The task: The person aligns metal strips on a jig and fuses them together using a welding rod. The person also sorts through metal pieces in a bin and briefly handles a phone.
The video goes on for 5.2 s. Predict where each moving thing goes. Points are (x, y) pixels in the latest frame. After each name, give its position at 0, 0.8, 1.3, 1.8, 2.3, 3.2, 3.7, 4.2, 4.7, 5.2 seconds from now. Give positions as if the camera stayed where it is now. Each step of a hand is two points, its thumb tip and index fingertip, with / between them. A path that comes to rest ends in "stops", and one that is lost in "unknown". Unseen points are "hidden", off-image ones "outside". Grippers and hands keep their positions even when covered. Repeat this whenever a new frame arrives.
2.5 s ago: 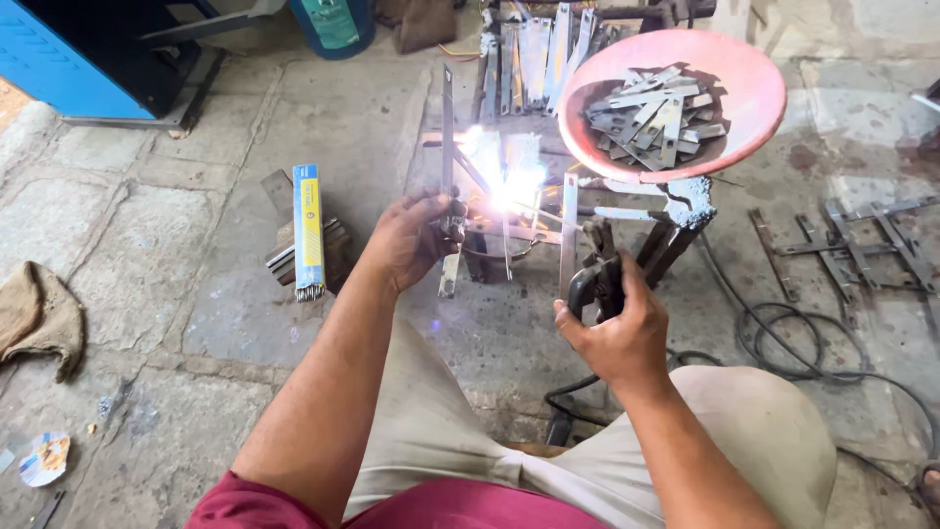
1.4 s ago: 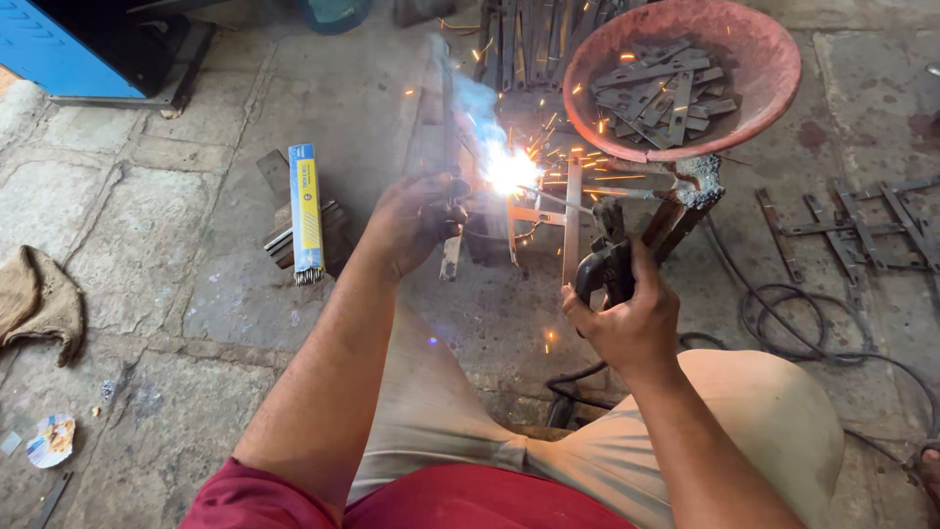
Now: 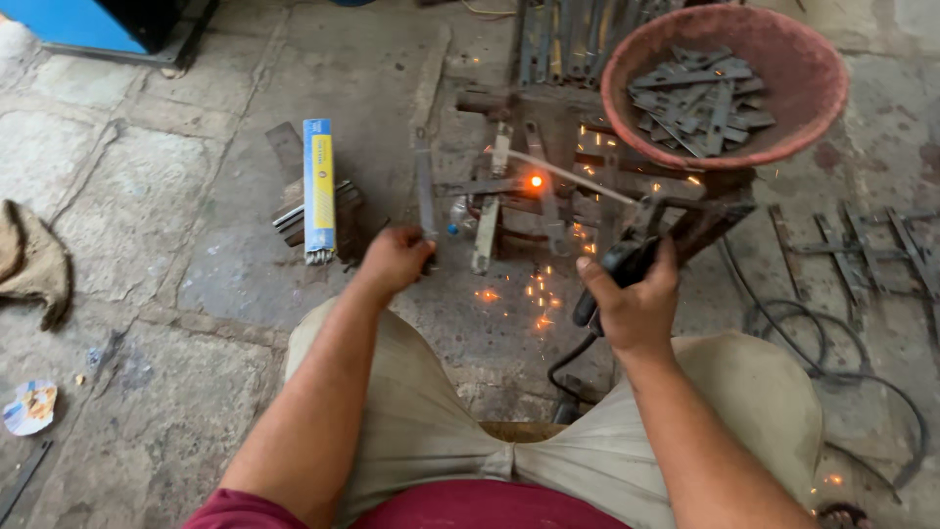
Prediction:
black electrode holder with welding rod: (624, 267) (584, 260) (584, 260) (576, 260) (572, 265) (836, 394) (826, 525) (812, 492) (812, 492) hidden
welded H-shaped metal bracket: (482, 187) (498, 183) (501, 182) (501, 181) (500, 185) (462, 184) (733, 67) outside stops
left hand: (433, 241)/(432, 244) (440, 243)/(445, 239) (440, 243)/(443, 237) (439, 241)/(441, 236) (440, 243)/(445, 237) (418, 225)/(424, 229) (774, 148)/(769, 157) (650, 280)/(646, 266) (543, 229)/(541, 213) (557, 197)/(560, 189)
right hand: (587, 263)/(628, 237) (537, 264)/(565, 234) (541, 263)/(565, 235) (528, 272)/(560, 243) (526, 276)/(559, 245) (911, 386)/(846, 365) outside outside (878, 309)/(872, 322) (615, 146)/(617, 149)

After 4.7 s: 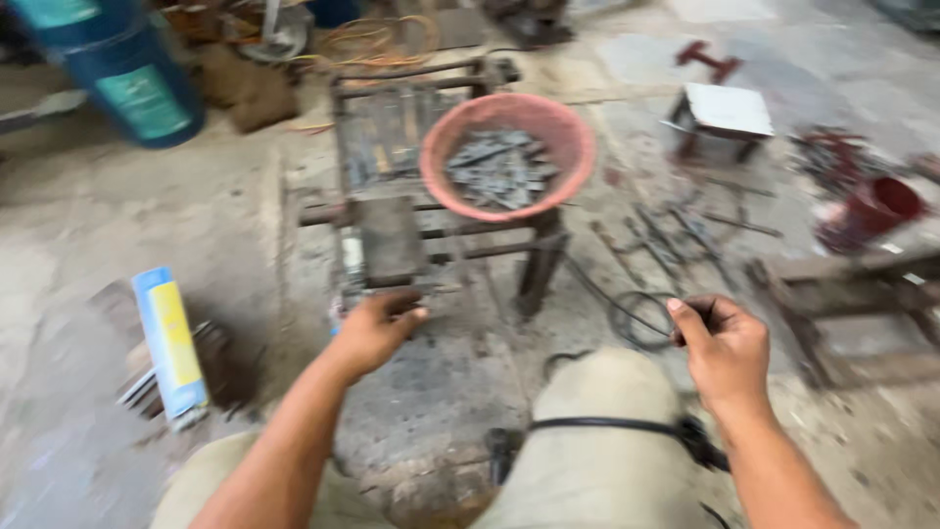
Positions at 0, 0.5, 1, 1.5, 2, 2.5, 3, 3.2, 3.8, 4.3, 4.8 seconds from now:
long brownish slotted metal strip: hidden hidden hidden hidden (399, 166) (407, 290) (378, 270) (347, 270) (356, 275) (352, 275) (353, 291)
long gray slotted metal strip: hidden hidden hidden hidden (401, 153) (426, 293) (456, 272) (466, 260) (459, 255) (468, 254) (482, 242)
left hand: (420, 315)/(414, 299) (421, 285)/(423, 276) (410, 157)/(383, 159) (400, 161)/(392, 162) (403, 192)/(405, 201) (434, 342)/(445, 355) (400, 322)/(369, 298) (368, 318)/(342, 295) (371, 320)/(346, 297) (370, 315)/(338, 295) (383, 377)/(346, 377)
right hand: (674, 303)/(675, 312) (454, 233)/(457, 234) (474, 255)/(472, 254) (471, 267)/(469, 269) (460, 258)/(455, 256) (426, 325)/(437, 284) (454, 301)/(460, 272) (458, 284)/(465, 263) (453, 281)/(460, 260) (461, 275)/(468, 257) (473, 263)/(479, 246)

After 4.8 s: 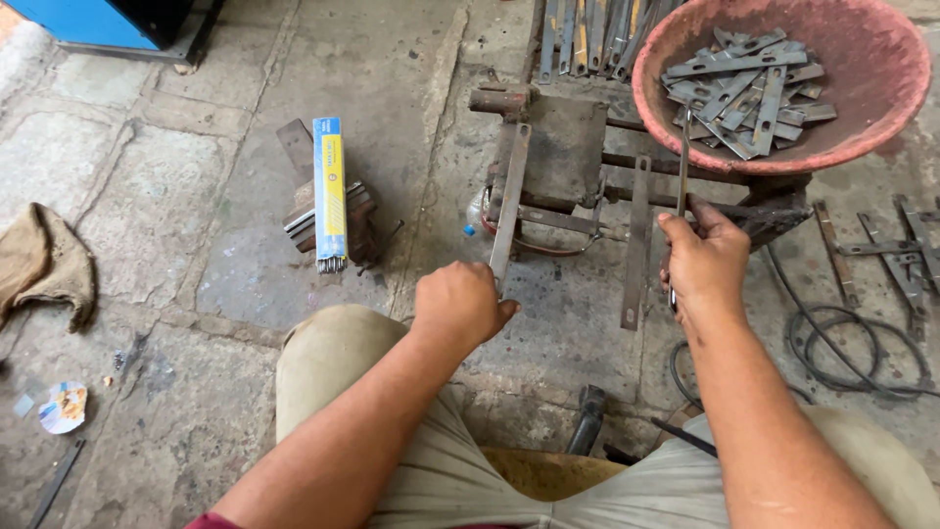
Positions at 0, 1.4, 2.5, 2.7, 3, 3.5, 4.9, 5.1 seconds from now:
long gray slotted metal strip: (683, 191) (664, 241) (645, 238) (646, 238) (644, 239) (637, 237) stops
short gray slotted metal strip: (768, 110) (768, 110) (768, 110) (768, 110) (768, 110) (768, 110) (576, 225) (595, 186)
left hand: (513, 308)/(477, 293) (490, 211)/(468, 220) (497, 215)/(476, 223) (498, 215)/(476, 223) (498, 216)/(477, 224) (504, 204)/(486, 212) (586, 213)/(610, 212) (579, 216)/(589, 191)
right hand: (661, 215)/(674, 194) (648, 260)/(664, 253) (625, 260)/(647, 242) (626, 259)/(648, 241) (625, 259)/(648, 242) (657, 230)/(685, 215) (618, 278)/(622, 253) (687, 254)/(694, 237)

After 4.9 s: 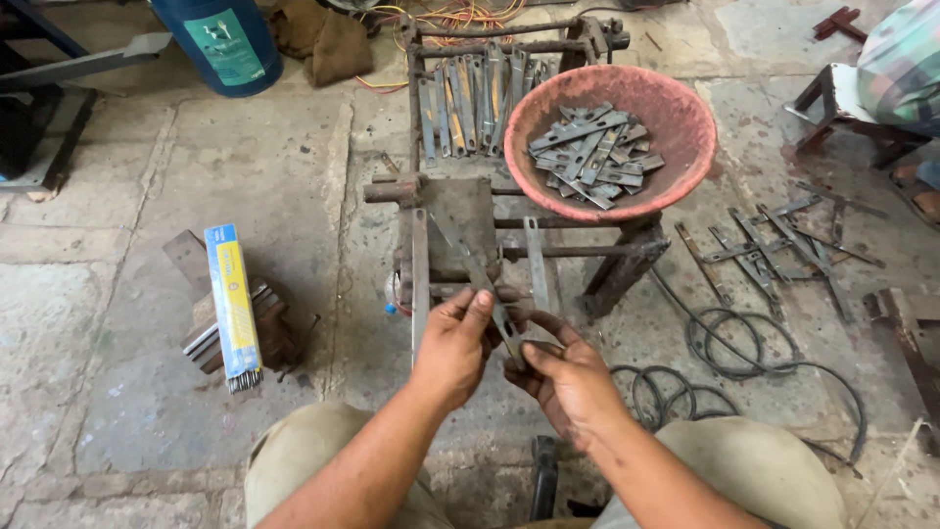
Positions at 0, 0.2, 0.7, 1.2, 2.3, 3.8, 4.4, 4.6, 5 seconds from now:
black electrode holder with welding rod: (925, 520) (925, 520) (925, 520) (925, 520) hidden (846, 523) (862, 473) (729, 429) (656, 420)
short gray slotted metal strip: (486, 294) (496, 256) (486, 298) (486, 299) (475, 297) (482, 287) (472, 281) stops
left hand: (488, 290)/(510, 283) (484, 291)/(489, 266) (470, 307)/(481, 290) (475, 310)/(482, 290) (425, 291)/(454, 249) (488, 322)/(486, 305) (482, 318)/(484, 305) (481, 320)/(482, 304) (477, 325)/(479, 301)
right hand: (530, 341)/(529, 315) (582, 306)/(584, 288) (616, 285)/(618, 269) (612, 284)/(615, 267) (527, 315)/(500, 258) (798, 470)/(806, 478) (903, 437)/(875, 440) (730, 396)/(744, 390) (610, 418)/(651, 394)

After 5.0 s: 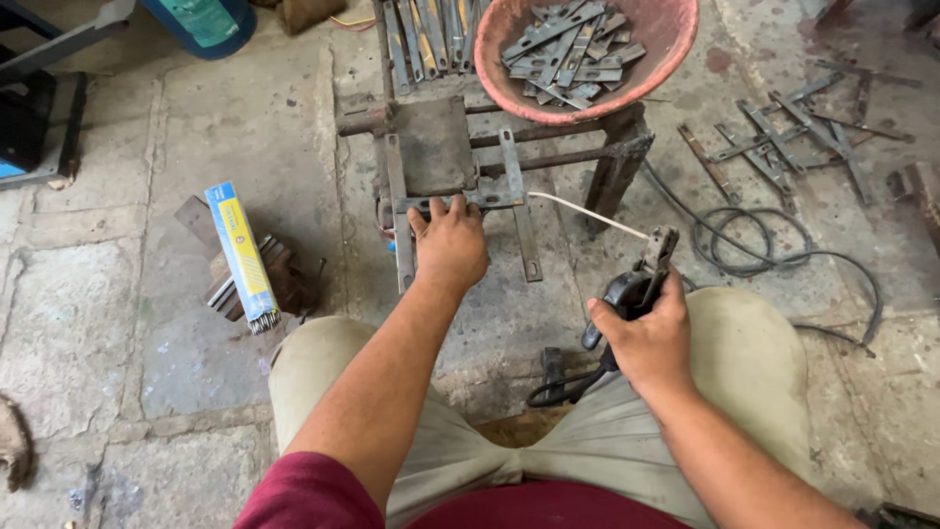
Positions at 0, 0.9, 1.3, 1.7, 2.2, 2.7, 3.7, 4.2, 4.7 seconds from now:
black electrode holder with welding rod: (632, 294) (639, 295) (641, 296) (643, 296) (639, 294) (567, 268) (309, 328) (304, 333) (311, 326)
left hand: (467, 239)/(467, 216) (472, 242)/(469, 203) (475, 243)/(470, 214) (471, 248)/(470, 203) (474, 257)/(468, 202) (484, 265)/(471, 206) (472, 268)/(490, 209) (488, 252)/(483, 193) (484, 248)/(482, 191)
right hand: (594, 303)/(634, 277) (601, 301)/(637, 268) (617, 289)/(643, 264) (617, 287)/(643, 262) (612, 291)/(641, 259) (576, 260)/(586, 245) (362, 341)/(360, 281) (359, 342)/(358, 282) (365, 339)/(368, 281)

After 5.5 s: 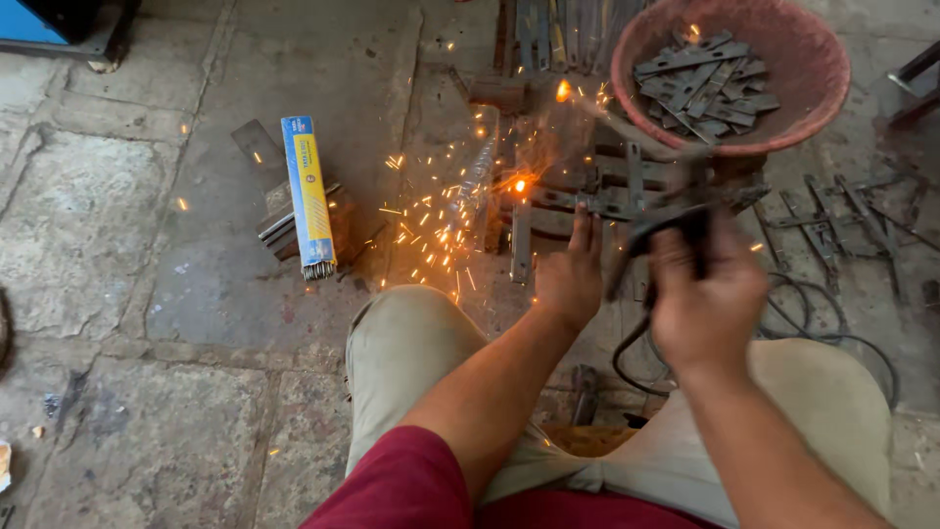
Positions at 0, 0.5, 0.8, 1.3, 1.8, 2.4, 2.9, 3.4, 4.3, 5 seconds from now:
black electrode holder with welding rod: (676, 235) (755, 276) (762, 272) (789, 274) (681, 255) (655, 261) (653, 260) (656, 262) (595, 251) (578, 250)
long brownish slotted metal strip: (521, 198) (520, 201) (510, 206) (503, 165) (496, 117) (519, 116) (520, 122) (517, 123) (454, 183) (458, 192)
long gray slotted metal strip: (636, 206) (634, 218) (620, 217) (600, 204) (576, 187) (576, 199) (575, 195) (575, 196) (570, 173) (568, 165)
short gray slotted metal strip: (577, 203) (569, 208) (556, 212) (547, 184) (535, 147) (544, 145) (542, 143) (543, 149) (507, 181) (512, 179)
left hand: (580, 277)/(587, 219) (639, 287)/(609, 252) (618, 292)/(606, 281) (596, 170)/(580, 182) (487, 178)/(504, 178) (509, 173)/(526, 176) (509, 175)/(526, 177) (505, 177)/(522, 182) (461, 250)/(453, 247) (464, 248)/(462, 245)
right hand: (664, 232)/(669, 211) (807, 236)/(777, 247) (794, 233)/(776, 242) (799, 237)/(796, 244) (643, 264)/(686, 227) (615, 275)/(656, 242) (616, 273)/(656, 244) (620, 275)/(652, 247) (563, 260)/(586, 247) (546, 256)/(566, 248)

